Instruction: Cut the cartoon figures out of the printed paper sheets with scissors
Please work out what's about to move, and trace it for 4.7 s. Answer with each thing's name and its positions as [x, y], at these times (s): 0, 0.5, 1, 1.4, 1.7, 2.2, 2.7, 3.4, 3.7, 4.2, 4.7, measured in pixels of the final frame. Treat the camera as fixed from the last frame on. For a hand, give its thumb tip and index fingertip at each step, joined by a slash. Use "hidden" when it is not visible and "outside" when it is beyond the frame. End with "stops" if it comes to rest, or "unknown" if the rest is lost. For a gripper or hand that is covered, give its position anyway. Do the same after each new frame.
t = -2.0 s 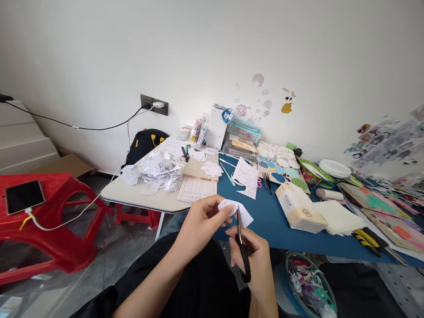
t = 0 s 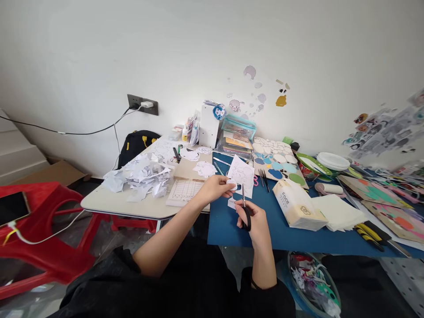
black-handled scissors: [245, 208] [245, 211] [254, 210] [254, 210] [257, 211] [250, 221] [243, 227] [241, 229] [229, 248] stops
small printed white paper piece: [233, 203] [233, 204] [237, 205] [236, 206] [241, 203] [232, 211] [224, 213] [216, 212] [209, 204] [211, 208] [213, 208]
round white cartoon cutout: [232, 185] [203, 167] hidden hidden hidden hidden hidden hidden hidden hidden hidden
left hand: [238, 185]/[234, 190] [206, 160]/[205, 157] [237, 206]/[235, 198] [240, 204]/[234, 202] [241, 207]/[234, 203] [233, 214]/[228, 208] [218, 209]/[221, 205] [222, 215]/[217, 216] [214, 207]/[201, 215] [217, 211]/[203, 219] [219, 213]/[207, 219]
right hand: [236, 204]/[235, 206] [235, 204]/[234, 206] [244, 203]/[242, 205] [244, 203]/[243, 204] [248, 203]/[246, 204] [236, 212]/[243, 217] [228, 216]/[237, 221] [228, 219]/[233, 224] [212, 245]/[213, 244] [209, 247]/[211, 245] [212, 245]/[213, 246]

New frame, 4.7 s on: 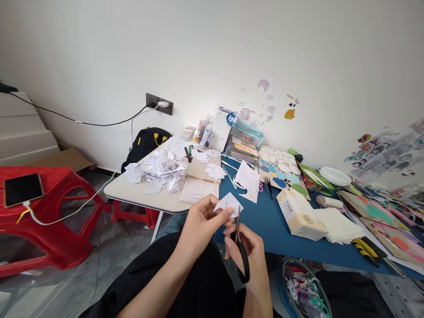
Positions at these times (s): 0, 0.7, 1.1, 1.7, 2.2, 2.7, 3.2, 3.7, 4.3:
black-handled scissors: [240, 245] [238, 245] [236, 244] [236, 242] [241, 254] [240, 252] stops
small printed white paper piece: [229, 205] [231, 202] [229, 202] [232, 200] [232, 204] [236, 213] stops
left hand: [235, 210]/[223, 215] [233, 210]/[229, 218] [231, 209]/[227, 217] [232, 207]/[227, 212] [226, 202]/[226, 203] [228, 211]/[231, 212] [230, 211]/[233, 214] [228, 211]/[231, 217] [228, 210]/[226, 206]
right hand: [225, 239]/[225, 239] [224, 241]/[224, 242] [223, 241]/[222, 242] [224, 239]/[223, 239] [225, 253]/[224, 252] [224, 252]/[222, 249] [226, 251]/[221, 250] [225, 254]/[220, 252] [225, 250]/[221, 248]

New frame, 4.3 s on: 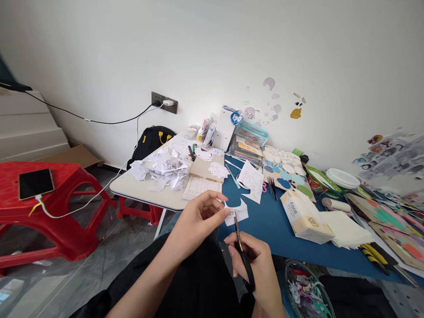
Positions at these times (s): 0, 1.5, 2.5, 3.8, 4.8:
black-handled scissors: [242, 250] [243, 254] [244, 252] [253, 248] [255, 239]
small printed white paper piece: [238, 213] [242, 218] [243, 220] [250, 217] [254, 215]
left hand: [232, 208]/[229, 205] [242, 216]/[235, 226] [241, 215]/[235, 225] [248, 211]/[247, 219] [254, 208]/[250, 214]
right hand: [228, 249]/[223, 246] [227, 255]/[225, 251] [229, 253]/[226, 248] [239, 243]/[234, 241] [240, 232]/[237, 228]

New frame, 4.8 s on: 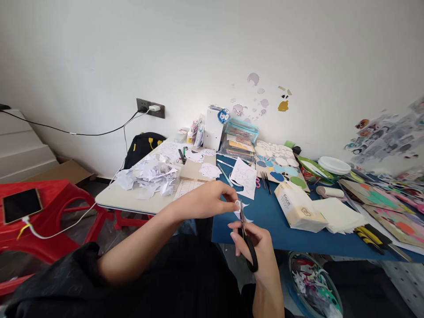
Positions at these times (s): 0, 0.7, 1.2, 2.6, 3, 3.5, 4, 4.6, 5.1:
black-handled scissors: [246, 237] [256, 207] [258, 208] [243, 225] [250, 224] [226, 245] [228, 247] [231, 248] [233, 250]
small printed white paper piece: [241, 213] [250, 193] [244, 193] [224, 210] [222, 204] [220, 201] [222, 209] [223, 211] [222, 215]
left hand: [241, 206]/[238, 212] [250, 187]/[245, 189] [210, 164]/[208, 164] [222, 208]/[219, 214] [221, 202]/[218, 206] [216, 203]/[212, 212] [220, 213]/[210, 220] [221, 214]/[212, 222] [219, 219]/[213, 225]
right hand: [231, 232]/[227, 228] [247, 200]/[246, 194] [250, 199]/[246, 194] [229, 220]/[226, 214] [235, 217]/[237, 217] [207, 245]/[211, 242] [212, 247]/[213, 247] [220, 247]/[212, 246] [223, 249]/[214, 250]

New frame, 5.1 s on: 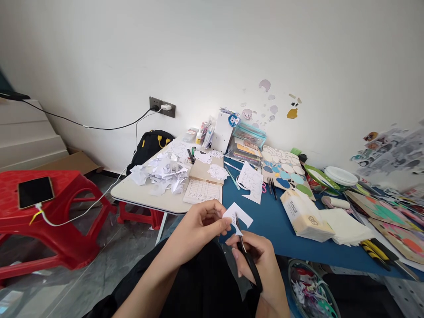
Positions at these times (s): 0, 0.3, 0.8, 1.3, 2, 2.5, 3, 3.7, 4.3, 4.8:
black-handled scissors: [244, 251] [245, 251] [244, 250] [243, 252] [254, 241] [260, 243] [251, 243] [253, 261] [251, 263] [246, 259]
small printed white paper piece: [237, 216] [235, 219] [232, 214] [232, 216] [230, 216] [238, 206] [230, 206] [231, 210] [231, 215] [232, 217]
left hand: [235, 220]/[228, 225] [234, 219]/[227, 224] [231, 207]/[228, 211] [233, 211]/[230, 217] [235, 206]/[235, 215] [228, 208]/[227, 213] [235, 209]/[233, 217] [234, 212]/[233, 220] [234, 218]/[231, 227] [236, 221]/[234, 229]
right hand: [235, 250]/[226, 249] [235, 251]/[226, 250] [233, 251]/[227, 250] [230, 255]/[225, 252] [241, 234]/[236, 225] [245, 232]/[245, 213] [237, 235]/[238, 216] [237, 262]/[234, 257] [235, 271]/[232, 265] [231, 262]/[230, 258]

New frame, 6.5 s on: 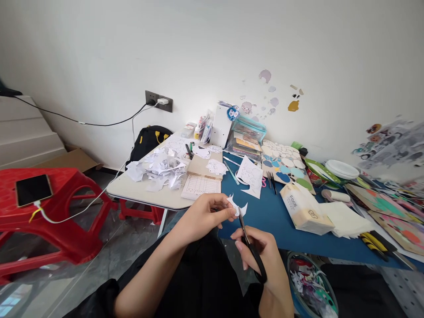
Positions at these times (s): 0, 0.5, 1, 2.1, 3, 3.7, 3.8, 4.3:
black-handled scissors: [249, 244] [259, 224] [257, 221] [258, 218] [252, 218] [238, 200] [236, 197] [229, 171]
small printed white paper piece: [237, 208] [250, 199] [250, 195] [246, 195] [241, 196] [225, 184] [224, 182] [238, 196]
left hand: [238, 209]/[235, 218] [254, 199]/[252, 204] [254, 193]/[252, 198] [253, 197]/[246, 201] [244, 200]/[238, 203] [225, 186]/[222, 188] [223, 184]/[220, 187] [219, 163]/[215, 165]
right hand: [237, 242]/[231, 242] [248, 222]/[246, 223] [248, 218]/[245, 218] [248, 217]/[245, 220] [242, 219]/[239, 225] [229, 202]/[226, 207] [228, 200]/[223, 204] [224, 174]/[219, 178]

